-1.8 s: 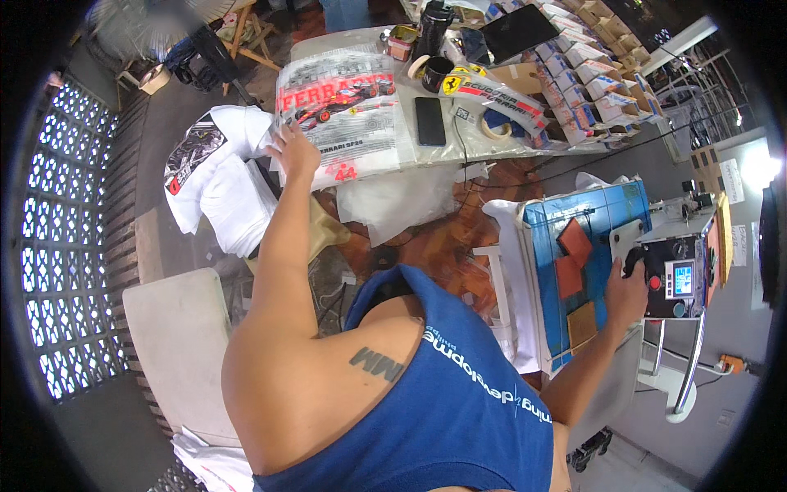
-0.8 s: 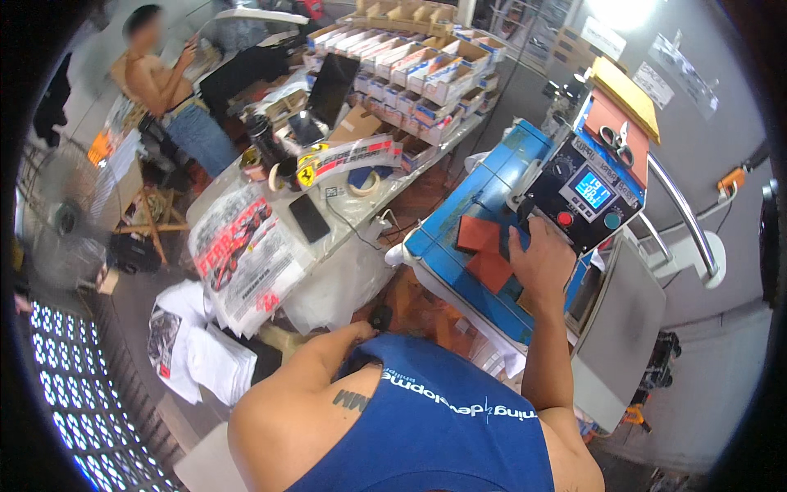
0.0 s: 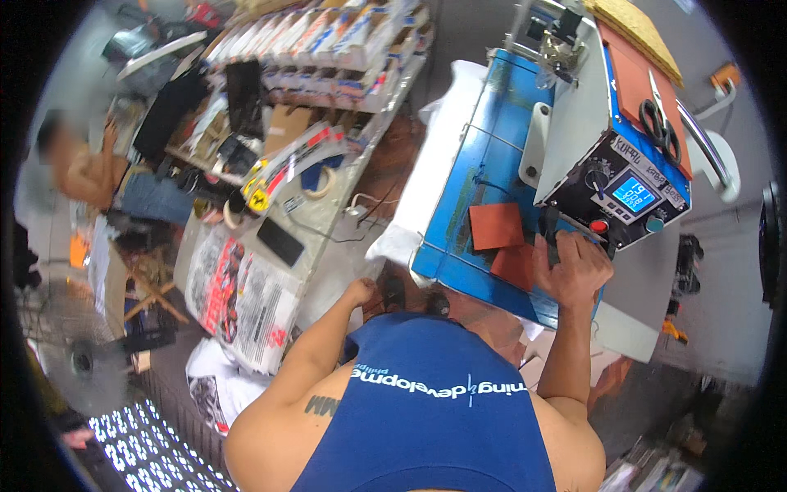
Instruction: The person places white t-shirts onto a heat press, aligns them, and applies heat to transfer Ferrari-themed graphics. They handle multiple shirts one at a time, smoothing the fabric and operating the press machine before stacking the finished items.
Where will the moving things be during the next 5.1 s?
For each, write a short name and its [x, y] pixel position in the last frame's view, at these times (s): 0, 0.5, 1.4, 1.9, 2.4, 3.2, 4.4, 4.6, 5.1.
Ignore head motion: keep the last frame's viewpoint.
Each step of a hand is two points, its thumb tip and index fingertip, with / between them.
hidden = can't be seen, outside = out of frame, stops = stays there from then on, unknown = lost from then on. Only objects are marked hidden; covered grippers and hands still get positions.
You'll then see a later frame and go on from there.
white t-shirt with Ferrari print: [430, 166] [502, 203] [559, 325] [240, 485] outside outside stops
plain white t-shirt: [243, 396] [243, 396] [243, 396] [243, 396] [243, 396] [243, 396] [258, 402] [267, 409] [403, 451]
blue and white swing-away heat press head: [553, 172] [658, 231] [676, 258] stops
left hand: [375, 286]/[373, 286] [368, 218]/[385, 226] [313, 242]/[334, 218] outside outside outside [280, 400]/[272, 394] [260, 411]/[255, 402] [396, 454]/[401, 445]
right hand: [542, 235]/[560, 244] [671, 282]/[668, 286] [646, 287]/[639, 274] unknown

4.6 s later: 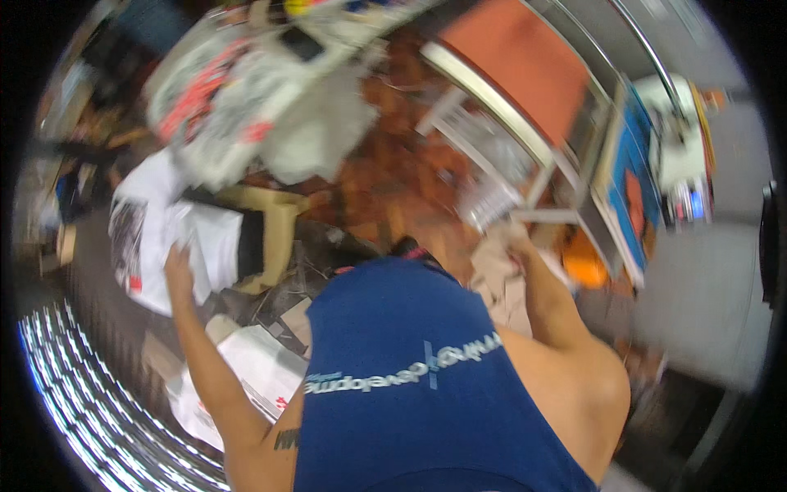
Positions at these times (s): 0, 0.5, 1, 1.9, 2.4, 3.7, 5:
plain white t-shirt: [200, 246] [386, 280] [368, 235] [501, 106] [546, 72] [503, 85] [492, 98]
left hand: [190, 248]/[186, 237] [378, 298]/[378, 294] [377, 216]/[381, 212] [437, 53]/[443, 40] outside [443, 9]/[444, 18] [391, 36]/[381, 41]
right hand: [504, 243]/[504, 245] [409, 188]/[407, 187] [398, 228]/[409, 229] [551, 189]/[557, 180] [620, 171]/[628, 171] [576, 132]/[561, 135] [629, 199]/[645, 204]

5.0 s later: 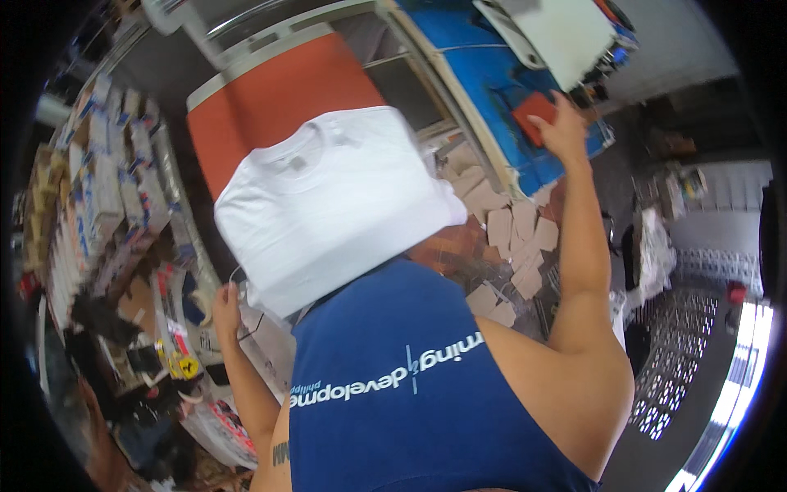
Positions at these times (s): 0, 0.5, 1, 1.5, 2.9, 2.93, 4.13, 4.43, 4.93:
small red silicone pad: [535, 117] [325, 218] [268, 112] hidden hidden hidden hidden hidden hidden
left hand: [232, 286]/[233, 288] [312, 220]/[307, 198] [256, 118]/[255, 107] [279, 157]/[273, 151] [313, 191]/[295, 162] [313, 190]/[295, 159] [63, 286]/[61, 287] [70, 290]/[70, 282] [69, 270]/[68, 267]
right hand: [534, 115]/[551, 92] [327, 213]/[331, 200] [310, 146]/[311, 138] [312, 138]/[307, 133] [320, 179]/[309, 157] [315, 181]/[302, 161] [309, 158]/[309, 145] stops

